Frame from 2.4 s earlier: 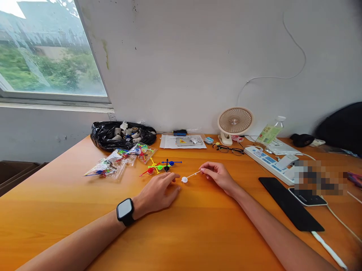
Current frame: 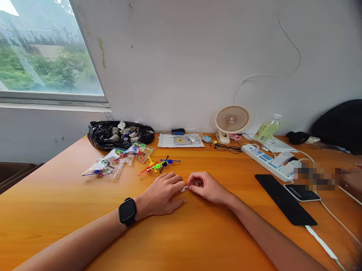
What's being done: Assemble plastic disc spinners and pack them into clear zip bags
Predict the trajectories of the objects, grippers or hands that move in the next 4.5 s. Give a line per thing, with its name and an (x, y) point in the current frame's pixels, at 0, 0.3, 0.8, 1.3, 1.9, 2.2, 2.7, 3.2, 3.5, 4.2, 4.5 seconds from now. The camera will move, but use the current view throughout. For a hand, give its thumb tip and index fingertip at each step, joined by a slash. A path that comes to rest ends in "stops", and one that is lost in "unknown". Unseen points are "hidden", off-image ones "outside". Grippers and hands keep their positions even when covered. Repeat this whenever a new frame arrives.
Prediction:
black disc spinner: (165, 164) (165, 164) (165, 164) (165, 164) (167, 166) (167, 165) (167, 165) (168, 164) (173, 166) stops
blue disc spinner: (170, 162) (170, 162) (170, 162) (170, 162) (176, 166) (176, 166) (176, 166) (176, 166) (180, 168) stops
green disc spinner: (158, 166) (158, 166) (158, 166) (159, 166) (161, 166) (160, 165) (161, 164) (161, 163) (169, 166) (175, 164) (175, 164)
yellow disc spinner: (152, 164) (152, 164) (152, 164) (159, 163) (165, 162) (160, 160) (163, 158) (164, 159) (173, 160) (177, 162) (177, 161)
red disc spinner: (148, 169) (148, 169) (148, 169) hidden hidden hidden hidden (156, 167) hidden hidden hidden
left hand: (186, 202)/(182, 194) (186, 202)/(184, 190) (173, 175)/(175, 165) (165, 167)/(168, 160) (163, 166)/(168, 159) (163, 164)/(163, 158) (162, 166)/(165, 158) (162, 165)/(164, 158) (165, 169)/(173, 161) (169, 170)/(174, 165) (168, 169)/(175, 164)
right hand: (187, 187)/(189, 187) (191, 174)/(190, 173) (195, 168)/(198, 175) (200, 176)/(201, 177) (195, 172)/(193, 168) (195, 171)/(187, 169) (198, 166)/(188, 166) (200, 163)/(187, 169) (197, 166)/(185, 171) (192, 170)/(181, 168) (191, 171)/(181, 167)

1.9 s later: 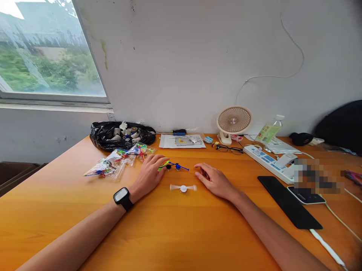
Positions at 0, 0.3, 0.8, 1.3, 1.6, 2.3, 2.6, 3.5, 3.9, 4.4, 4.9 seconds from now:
white disc spinner: (183, 188) (183, 188) (183, 188) (183, 188) (183, 188) (183, 188) (183, 188) (183, 188) (183, 188) (179, 186) (176, 184)
black disc spinner: (169, 166) (168, 165) (169, 165) (170, 164) (174, 167) (177, 170) (177, 168) (177, 174) (180, 176) (190, 183) (190, 183)
green disc spinner: (163, 166) (161, 165) (163, 165) (162, 164) (170, 167) (177, 165) (177, 164) (178, 168) (181, 168) (182, 180) (184, 185)
yellow disc spinner: (166, 163) (162, 161) (165, 159) (166, 160) (175, 161) (179, 163) (179, 162) (180, 164) (180, 164) (180, 164) (180, 178)
red disc spinner: hidden hidden hidden (157, 167) hidden hidden hidden hidden hidden (176, 182) (176, 180)
left hand: (164, 167)/(170, 159) (164, 165)/(165, 159) (164, 167)/(167, 158) (164, 166)/(166, 159) (167, 169)/(175, 162) (170, 170)/(175, 166) (170, 170)/(176, 165) (168, 171)/(178, 165) (175, 176)/(180, 169) (185, 191)/(189, 169) (183, 188)/(186, 176)
right hand: (197, 173)/(195, 169) (197, 172)/(189, 170) (200, 167)/(189, 167) (201, 164)/(189, 170) (199, 167)/(187, 172) (193, 171)/(183, 169) (192, 172)/(182, 167) (193, 171)/(186, 163) (186, 185)/(182, 164) (185, 191)/(181, 169) (187, 186)/(185, 184)

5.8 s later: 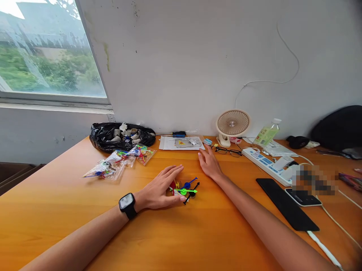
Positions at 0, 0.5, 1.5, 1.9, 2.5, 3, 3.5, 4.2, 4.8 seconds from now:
clear zip bag: (192, 142) (194, 143) (182, 161) (181, 158) (180, 162) (181, 150) (183, 151) (167, 147) (163, 150)
left hand: (184, 198)/(185, 168) (173, 173)/(175, 160) (186, 155)/(183, 152) (183, 148)/(177, 148) (186, 149)/(177, 152) (174, 137)/(171, 137) (169, 145)/(167, 144) (149, 124)/(178, 142) (175, 158)/(186, 147)
right hand: (199, 153)/(197, 149) (197, 145)/(197, 140) (187, 147)/(190, 149) (186, 150)/(187, 146) (184, 150)/(186, 150) (187, 145)/(190, 148) (191, 146)/(194, 149) (189, 149)/(189, 150) (180, 146)/(180, 143)

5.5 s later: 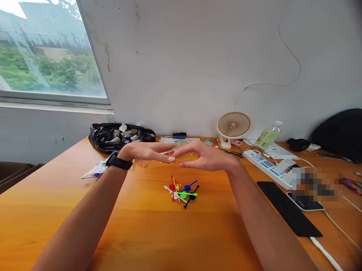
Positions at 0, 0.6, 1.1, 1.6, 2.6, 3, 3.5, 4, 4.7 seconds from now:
yellow disc spinner: (177, 187) (177, 187) (177, 187) (177, 187) (177, 187) (177, 187) (177, 187) (181, 178) (190, 129)
red disc spinner: (172, 187) (172, 187) (171, 186) (169, 180) (178, 163) (185, 134) (156, 152) (156, 152) (158, 155)
clear zip bag: (161, 153) (159, 154) (149, 152) (152, 151) (158, 148) (163, 147) (160, 146) (159, 147) (160, 149)
left hand: (176, 161)/(185, 155) (172, 165)/(177, 158) (162, 160)/(162, 150) unknown
right hand: (181, 166)/(170, 164) (186, 158)/(181, 158) (178, 190)/(170, 190) (172, 186)/(171, 182) (179, 172)/(179, 165) (187, 134)/(190, 135) (184, 145)/(190, 149) (178, 180)/(178, 178) (195, 132)/(196, 131)

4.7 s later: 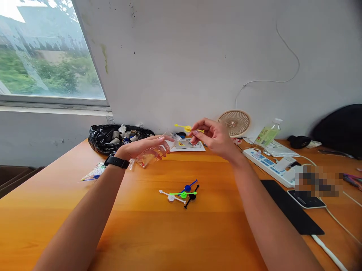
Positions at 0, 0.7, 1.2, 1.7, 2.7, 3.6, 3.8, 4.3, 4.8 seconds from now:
green disc spinner: (183, 195) (183, 195) (184, 195) (182, 191) (183, 145) (168, 153) (175, 158) (169, 146) (172, 155)
yellow disc spinner: (187, 129) (159, 155) (154, 157) (153, 157) (155, 160) (164, 157) (173, 164) (168, 140) (175, 155)
red disc spinner: (157, 155) (156, 158) (152, 160) (152, 160) (154, 161) (161, 163) (177, 169) (173, 150) (177, 156)
clear zip bag: (158, 150) (160, 152) (155, 154) (155, 154) (157, 155) (167, 152) (178, 156) (174, 142) (176, 147)
left hand: (167, 138)/(176, 142) (172, 141)/(177, 147) (167, 140)/(171, 145) (168, 141)/(173, 145) (167, 141)/(176, 147) (169, 139)/(181, 144) (174, 159)/(184, 154) (175, 151)/(176, 146) (181, 162)/(180, 154)
right hand: (193, 131)/(194, 131) (187, 139)/(181, 140) (184, 192)/(184, 186) (174, 195)/(176, 190) (192, 136)/(189, 139) (181, 143)/(181, 144) (187, 138)/(188, 139) (198, 178)/(194, 174) (199, 186)/(197, 182)

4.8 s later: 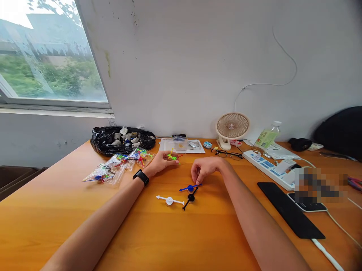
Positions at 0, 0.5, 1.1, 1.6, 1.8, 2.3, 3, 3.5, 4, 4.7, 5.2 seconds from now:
black disc spinner: (191, 197) (191, 197) (191, 197) (191, 197) (191, 197) (191, 197) (191, 197) (190, 199) (192, 196) (188, 138) (189, 151)
blue disc spinner: (191, 188) (189, 180) (185, 135) (187, 142) (187, 144) (185, 142) (181, 150) (178, 154) (181, 160) stops
green disc spinner: (171, 157) (174, 159) (177, 160) (180, 164) (180, 165) (181, 165) (178, 159) (176, 158) (180, 163) (181, 167) (182, 167)
red disc spinner: (176, 158) (179, 159) (181, 160) (184, 164) (184, 165) (185, 165) (182, 159) hidden hidden hidden hidden
clear zip bag: (175, 149) (177, 150) (178, 151) (181, 154) (181, 155) (181, 154) (179, 150) (178, 150) (182, 153) (183, 155) (183, 156)
left hand: (180, 163)/(179, 156) (182, 165)/(180, 156) (182, 167)/(180, 158) (184, 171)/(184, 162) (185, 171)/(184, 162) (184, 172)/(185, 161) (184, 166)/(182, 158) (184, 163)/(182, 154) (184, 167)/(184, 162) (185, 170)/(185, 166) (185, 170)/(184, 166)
right hand: (198, 188)/(196, 184) (193, 180)/(195, 177) (193, 133)/(192, 133) (195, 136)/(188, 136) (193, 137)/(184, 136) (190, 137)/(180, 137) (192, 142)/(190, 145) (192, 200)/(189, 195) (191, 206)/(188, 197) (189, 135)/(189, 134) (190, 141)/(188, 145)

